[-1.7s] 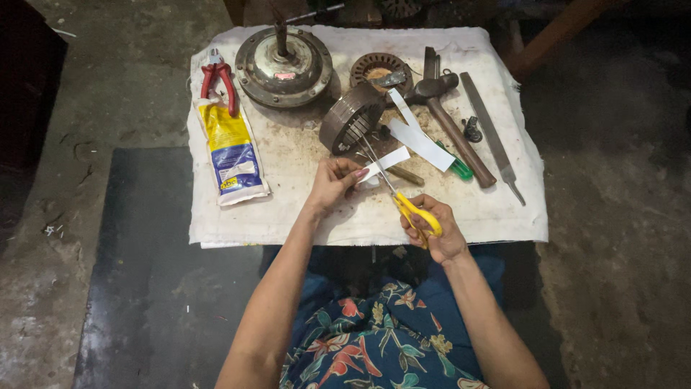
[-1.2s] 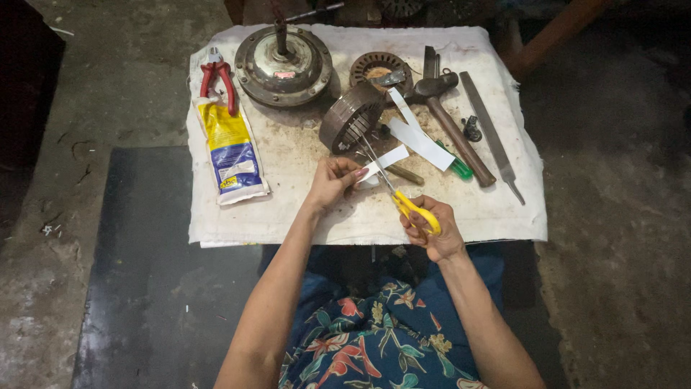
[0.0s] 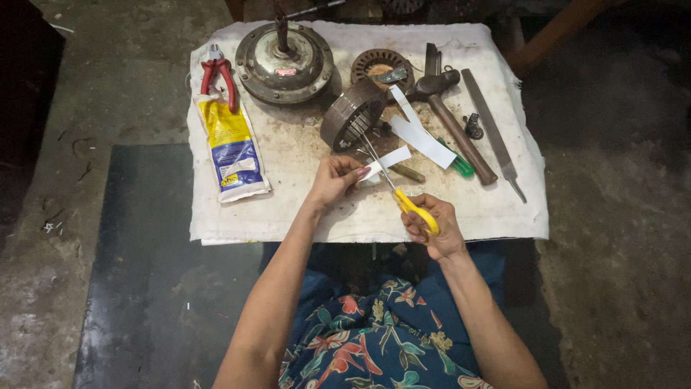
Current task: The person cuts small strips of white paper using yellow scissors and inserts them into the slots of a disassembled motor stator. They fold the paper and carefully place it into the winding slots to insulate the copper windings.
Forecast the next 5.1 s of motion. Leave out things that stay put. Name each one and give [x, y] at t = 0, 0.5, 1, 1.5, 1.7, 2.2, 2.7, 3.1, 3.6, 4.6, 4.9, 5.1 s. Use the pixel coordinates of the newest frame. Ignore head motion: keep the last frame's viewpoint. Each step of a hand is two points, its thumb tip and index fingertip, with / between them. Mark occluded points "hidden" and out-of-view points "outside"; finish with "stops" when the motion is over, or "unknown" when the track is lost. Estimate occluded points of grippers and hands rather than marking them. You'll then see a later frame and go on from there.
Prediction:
yellow-handled scissors: [397, 192] [396, 194] [397, 194] [398, 195] [397, 194] [398, 195] [398, 194] [403, 193] [407, 192] [407, 195] [419, 191] [431, 169]
small white paper strip: [385, 161] [376, 164] [383, 166] [383, 164] [380, 165] [375, 170] [373, 172] [371, 165] [372, 172] [365, 165] [358, 154] [360, 163]
left hand: [365, 171]/[365, 175] [366, 171]/[364, 176] [367, 171]/[365, 177] [367, 171]/[366, 177] [367, 172]/[365, 177] [366, 172]/[366, 175] [367, 171]/[365, 177] [365, 168]/[366, 170] [368, 173]/[372, 168] [362, 165]/[365, 163] [356, 164]/[357, 163] [354, 167]/[353, 165]
right hand: [409, 212]/[408, 205] [407, 214]/[406, 205] [410, 212]/[407, 206] [409, 213]/[407, 207] [411, 213]/[407, 206] [413, 213]/[409, 205] [414, 216]/[408, 204] [413, 220]/[415, 198] [413, 218]/[414, 197] [415, 225]/[416, 201] [439, 217]/[429, 193] [430, 201]/[444, 172]

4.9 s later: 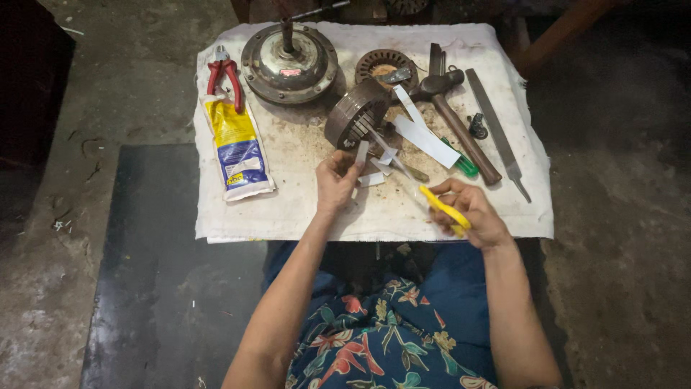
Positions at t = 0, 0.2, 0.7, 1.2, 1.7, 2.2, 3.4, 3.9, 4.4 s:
yellow-handled scissors: [422, 189] [435, 168] [419, 167] [426, 177] stops
small white paper strip: [362, 153] [364, 162] [360, 161] [362, 160] [367, 157] [368, 163] [372, 167] stops
short white paper offcut: [388, 156] [388, 156] [388, 156] [390, 160] [375, 165] [367, 154] stops
left hand: [360, 163]/[361, 162] [358, 167]/[358, 164] [364, 165]/[359, 165] [358, 157]/[359, 164] [361, 161]/[357, 164] [363, 164]/[361, 164] [367, 170]/[371, 162] [367, 177]/[365, 166] [363, 169]/[365, 164]
right hand: [443, 216]/[433, 193] [434, 200]/[448, 171] [423, 208]/[430, 182] [389, 171]/[391, 153] [379, 175]/[376, 159] [372, 177]/[382, 159] [374, 164]/[376, 161] [381, 162]/[383, 166] [376, 165]/[382, 164]

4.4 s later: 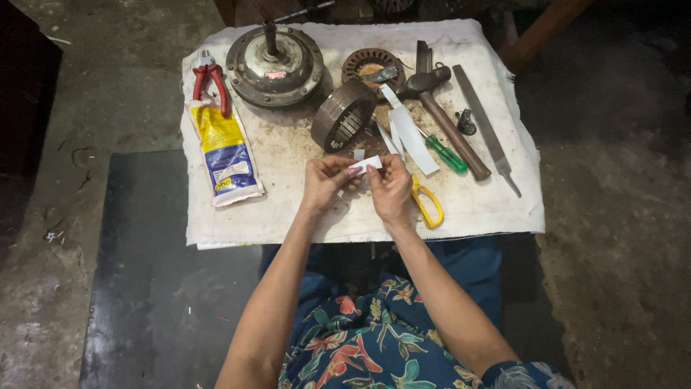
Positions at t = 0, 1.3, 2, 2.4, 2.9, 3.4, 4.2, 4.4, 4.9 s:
yellow-handled scissors: [411, 179] [411, 179] [411, 179] [413, 175] [409, 176] [404, 180] [410, 199] [401, 202] [390, 200]
right hand: [368, 165]/[374, 164] [368, 167]/[372, 164] [370, 166]/[375, 154] [394, 203]/[413, 181] [410, 206]/[420, 182] [413, 219]/[418, 187] [424, 232]/[422, 203] [413, 229]/[410, 207] [404, 221]/[399, 211]

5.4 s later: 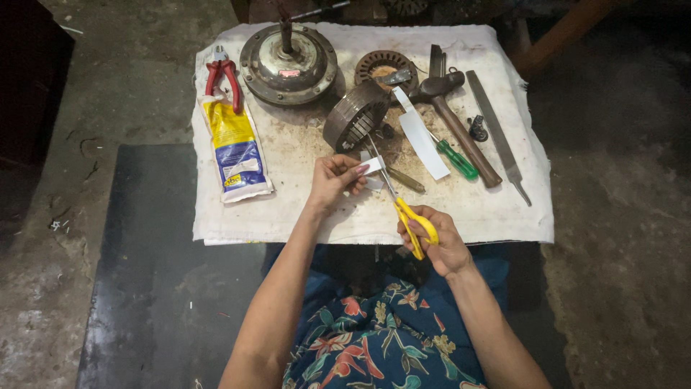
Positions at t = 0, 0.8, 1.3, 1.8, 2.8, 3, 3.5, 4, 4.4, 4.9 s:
yellow-handled scissors: [397, 201] [397, 200] [396, 201] [396, 200] [394, 197] [394, 197] [394, 198] [395, 197] [403, 191] [423, 169]
right hand: [413, 221]/[404, 214] [412, 219]/[404, 217] [412, 221]/[405, 219] [411, 222]/[404, 216] [406, 219]/[399, 213] [406, 218]/[400, 212] [404, 221]/[398, 213] [405, 217]/[400, 212] [406, 217]/[409, 206] [415, 208]/[438, 179]

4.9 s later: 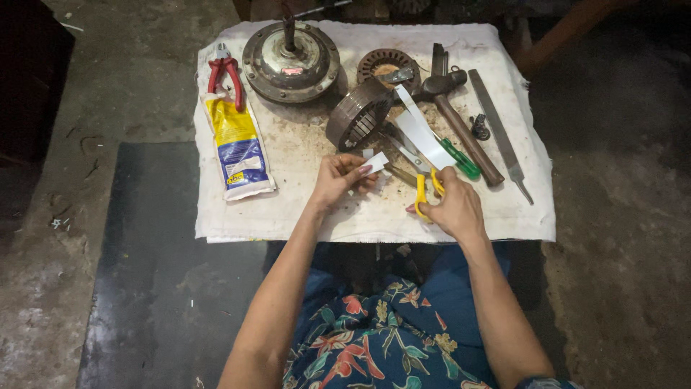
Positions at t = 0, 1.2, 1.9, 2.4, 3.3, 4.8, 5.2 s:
yellow-handled scissors: [424, 168] [433, 164] [411, 163] [412, 158] [409, 193] [406, 198] [406, 198]
small white paper strip: [376, 163] [367, 159] [385, 175] [383, 168] [374, 156] stops
left hand: [367, 168]/[370, 166] [369, 175]/[373, 166] [367, 187]/[378, 171] [385, 177]/[384, 173] [375, 163]/[374, 156] [376, 171]/[371, 165] [376, 171]/[372, 164]
right hand: [416, 206]/[440, 177] [430, 193]/[444, 173] [393, 182]/[414, 165] [394, 182]/[414, 165] [400, 237]/[423, 196] [411, 229]/[412, 199] [414, 228]/[412, 200]

